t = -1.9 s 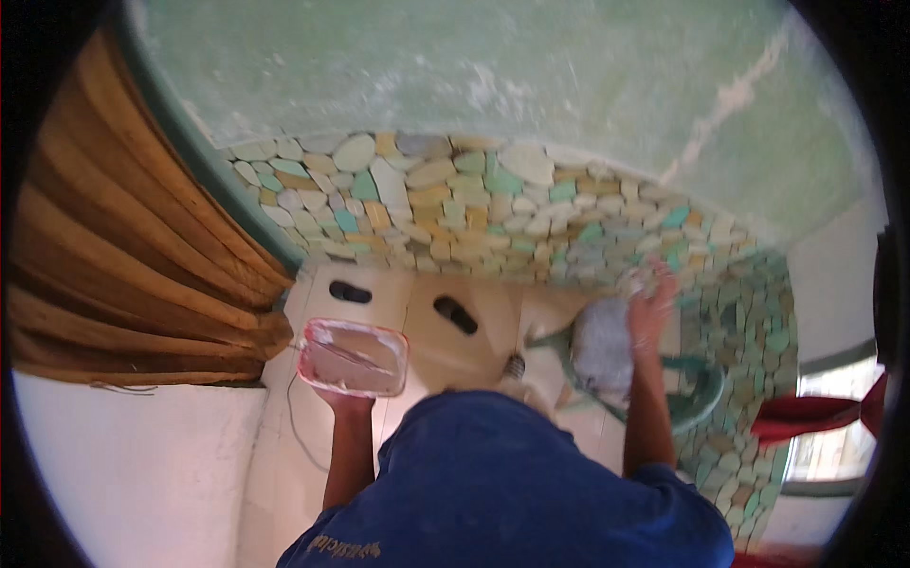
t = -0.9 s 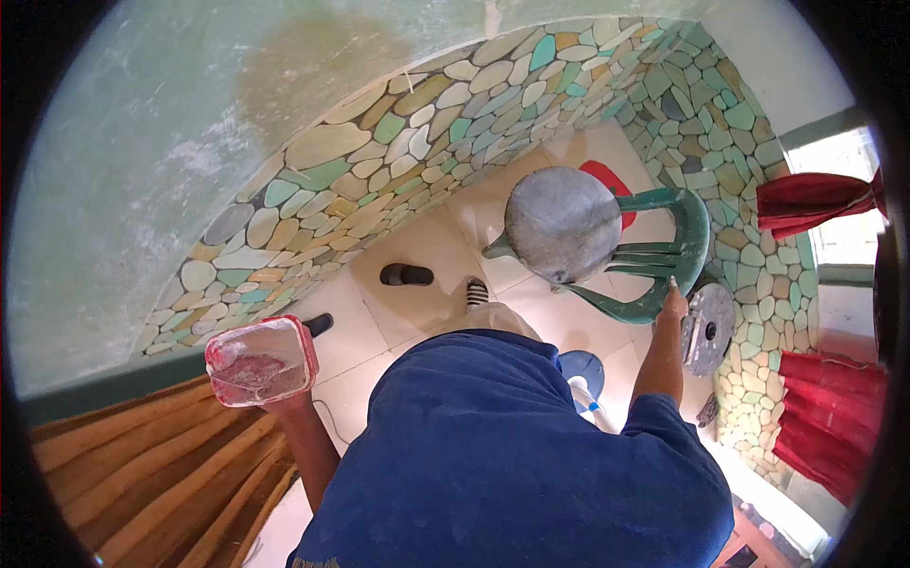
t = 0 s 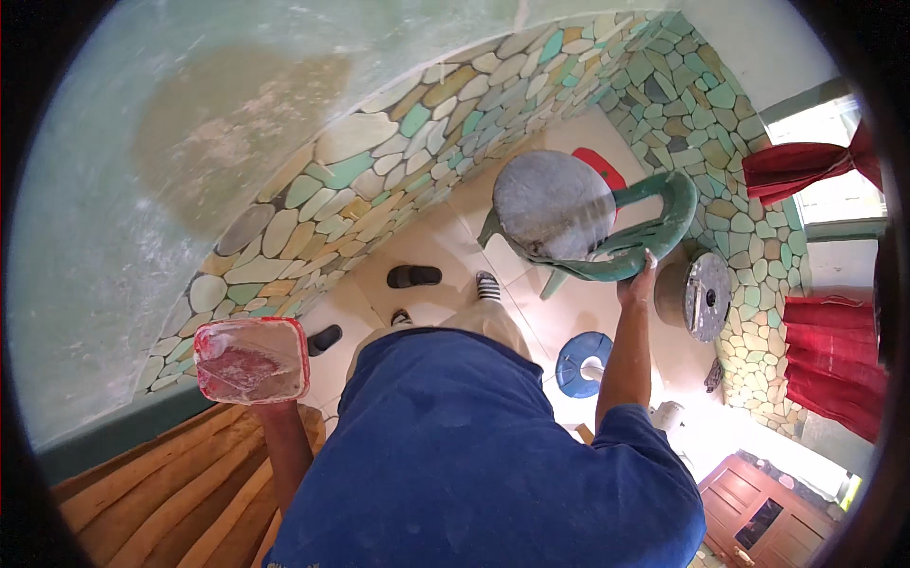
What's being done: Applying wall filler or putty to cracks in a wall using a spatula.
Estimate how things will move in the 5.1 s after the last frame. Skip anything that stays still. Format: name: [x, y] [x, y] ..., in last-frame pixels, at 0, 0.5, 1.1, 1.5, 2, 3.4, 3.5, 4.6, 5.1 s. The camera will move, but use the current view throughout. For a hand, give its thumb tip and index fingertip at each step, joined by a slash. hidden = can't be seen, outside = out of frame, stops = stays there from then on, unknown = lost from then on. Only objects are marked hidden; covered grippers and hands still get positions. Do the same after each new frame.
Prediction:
red plastic putty tub: [252, 361] [250, 403] [251, 456] [248, 483] [227, 488] [202, 440] [201, 438] hidden [217, 277]
red putty spatula: [240, 369] [241, 411] [245, 462] [240, 491] [221, 494] [195, 444] [195, 440] hidden [190, 278]
green plastic chair with grey seat pad: [583, 222] [542, 269] [506, 289] [489, 302] [433, 322] [437, 374] [434, 373] [475, 375] [466, 342]
right hand: [650, 253]/[640, 244] [586, 322]/[583, 306] [505, 326]/[519, 312] [481, 338]/[502, 324] [428, 361]/[451, 344] [493, 448]/[500, 435] [492, 447]/[502, 436] [480, 441]/[487, 436] [615, 180]/[650, 151]

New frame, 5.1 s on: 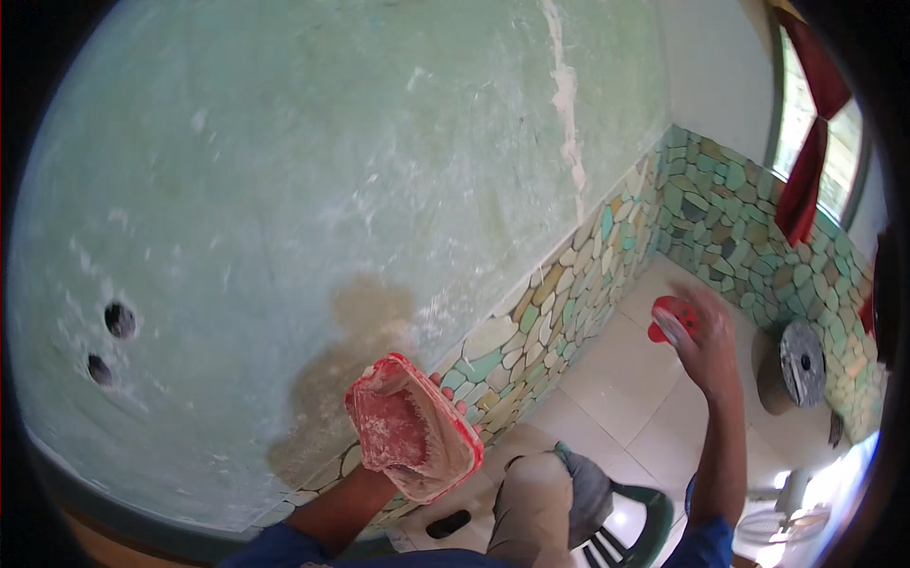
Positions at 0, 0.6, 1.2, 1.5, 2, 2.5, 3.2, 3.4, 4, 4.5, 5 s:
red plastic putty tub: [414, 429] [345, 377] [336, 362] [366, 228] [370, 151] [362, 168] [335, 163] [339, 180] [316, 166] [327, 345] [275, 319]
red putty spatula: [391, 427] [322, 380] [311, 366] [338, 231] [347, 162] [344, 62] [369, 74] [383, 72] [408, 100] [623, 159] [641, 208]
left hand: [395, 389]/[432, 378] [319, 339]/[369, 321] [297, 325]/[341, 308] [321, 197]/[361, 191] [303, 148]/[376, 98] [304, 152]/[382, 107] [297, 144]/[357, 110] [296, 157]/[362, 126] [278, 151]/[341, 117] [299, 306]/[336, 296] [262, 269]/[311, 261]
right hand: [661, 320]/[676, 289] [427, 168]/[473, 125] [450, 129]/[467, 135] [414, 85]/[436, 91] [421, 53]/[438, 43] [351, 45]/[390, 49] [382, 64]/[393, 67] [403, 58]/[411, 61] [428, 102]/[439, 93] [662, 200]/[656, 179] [641, 242]/[634, 225]

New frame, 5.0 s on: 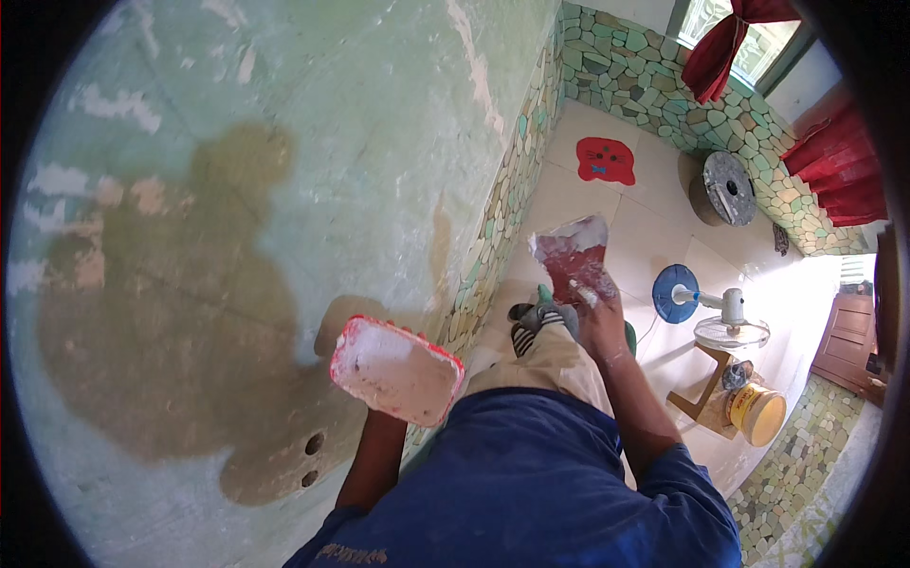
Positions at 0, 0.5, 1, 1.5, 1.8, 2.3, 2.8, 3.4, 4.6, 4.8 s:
red plastic putty tub: [397, 371] [420, 374] stops
red putty spatula: [573, 257] [489, 186] [462, 158] [461, 162] [453, 161] [471, 153] [472, 139] [477, 149] [467, 139] [455, 149]
left hand: [361, 352]/[385, 326] [381, 345]/[413, 319] [397, 349]/[419, 327] [400, 351]/[422, 332] [404, 350]/[424, 330] [404, 351]/[427, 330] [404, 356]/[426, 336] [403, 352]/[427, 337] stops
right hand: [575, 284]/[570, 267] [491, 212]/[489, 188] [462, 174]/[465, 154] [463, 181]/[465, 155] [460, 186]/[459, 156] [478, 174]/[476, 153] [477, 151]/[472, 140] [485, 172]/[477, 152] [473, 165]/[470, 142] [465, 169]/[461, 147]

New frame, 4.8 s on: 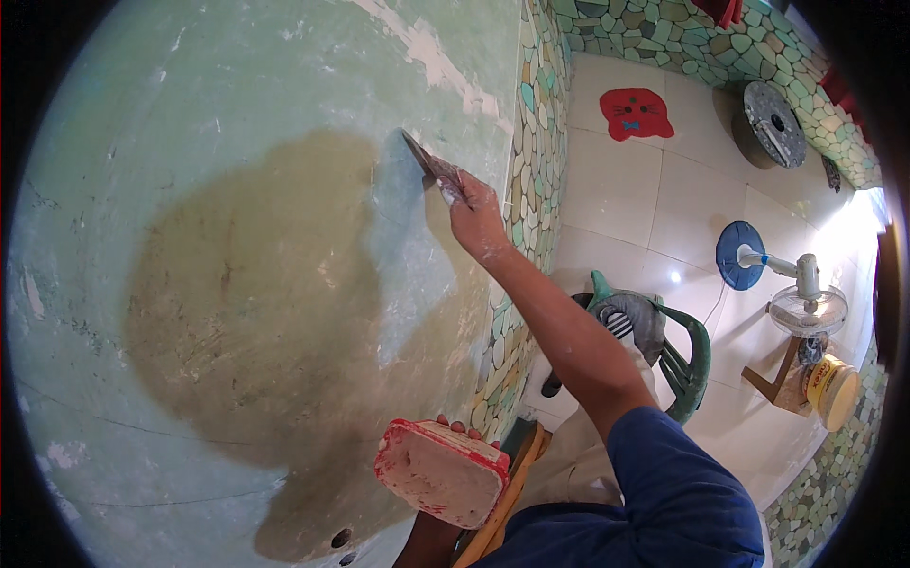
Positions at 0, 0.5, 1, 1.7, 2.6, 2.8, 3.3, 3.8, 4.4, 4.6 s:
red putty spatula: [431, 165] [438, 166] [445, 173] [438, 187] [466, 136] [416, 158] [462, 159] [414, 171] [430, 171] [402, 181]
right hand: [452, 188]/[438, 159] [467, 196]/[447, 166] [469, 204]/[451, 169] [461, 217]/[440, 183] [466, 170]/[468, 138] [435, 184]/[432, 153] [471, 167]/[464, 160] [435, 207]/[425, 176] [449, 204]/[438, 169] [420, 211]/[412, 181]

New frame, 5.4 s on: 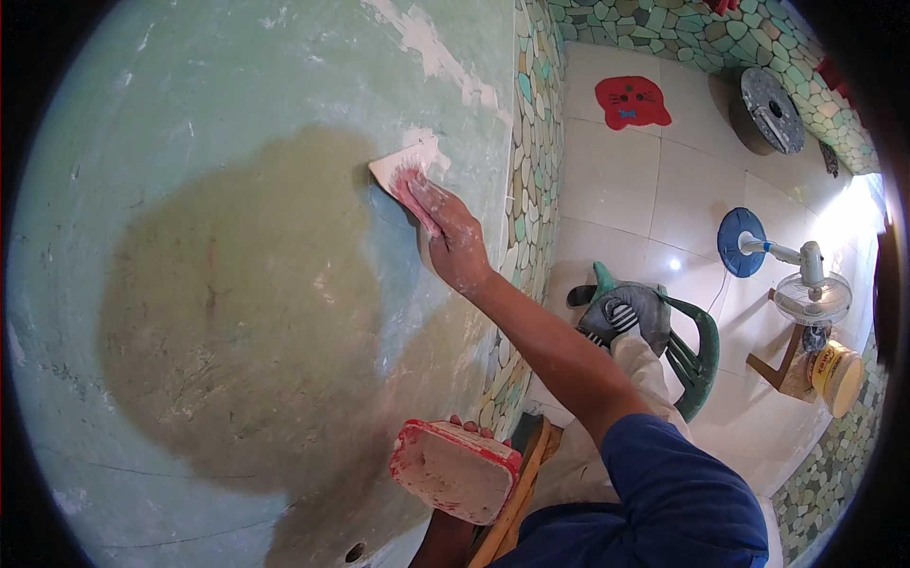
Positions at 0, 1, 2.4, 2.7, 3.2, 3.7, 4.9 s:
red putty spatula: [405, 177] [498, 141] [463, 145] [385, 203] [345, 212] [400, 151] [376, 179]
left hand: [423, 446]/[454, 418] [429, 447]/[455, 423] [432, 444]/[461, 418] [434, 441]/[463, 418] [447, 437]/[468, 417] [442, 439]/[468, 417] [437, 439]/[463, 414]
right hand: [437, 214]/[419, 180] [498, 158]/[497, 142] [466, 165]/[463, 153] [425, 233]/[409, 207] [385, 253]/[357, 217] [454, 196]/[425, 160] [439, 217]/[390, 192]

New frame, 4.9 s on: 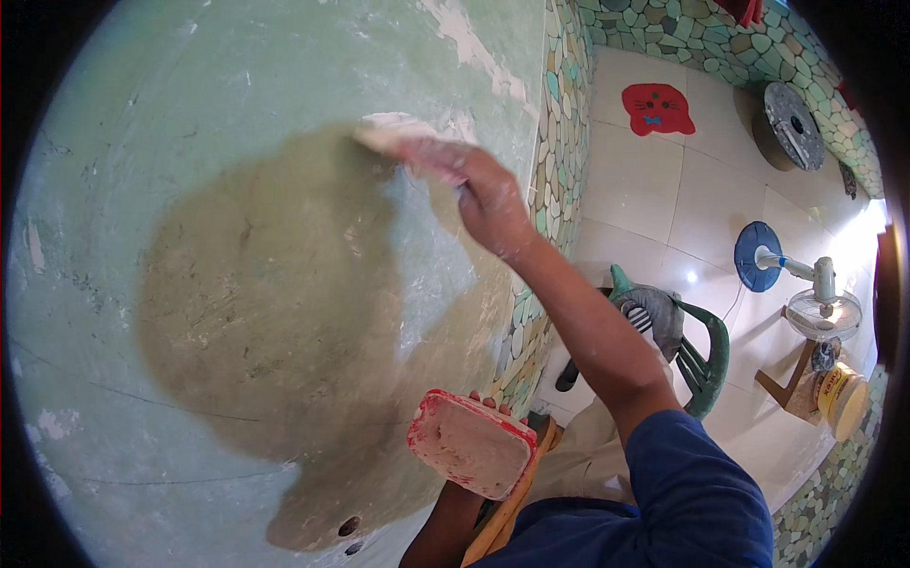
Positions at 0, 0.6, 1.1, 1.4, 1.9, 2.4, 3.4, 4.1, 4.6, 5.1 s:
red plastic putty tub: [472, 444] [473, 443] [474, 443] [472, 442] [474, 435] [473, 435] [498, 359] [521, 317] [505, 322] [518, 317]
red putty spatula: [408, 149] [406, 125] [446, 171] [437, 220] [423, 140] [477, 268] [573, 296] [572, 322] [578, 322] [585, 330]
left hand: [444, 417]/[472, 393] [450, 417]/[472, 394] [447, 415]/[472, 390] [445, 414]/[473, 392] [446, 406]/[476, 383] [443, 408]/[476, 386] [457, 344]/[464, 323] [429, 305]/[471, 269] [430, 305]/[476, 270] [437, 304]/[476, 270]
right hand: [465, 191]/[420, 161] [465, 158]/[425, 133] [488, 202]/[445, 179] [478, 241]/[442, 224] [476, 178]/[438, 149] [502, 298]/[474, 274] [602, 313]/[600, 293] [606, 350]/[600, 326] [607, 344]/[604, 320] [615, 359]/[612, 341]

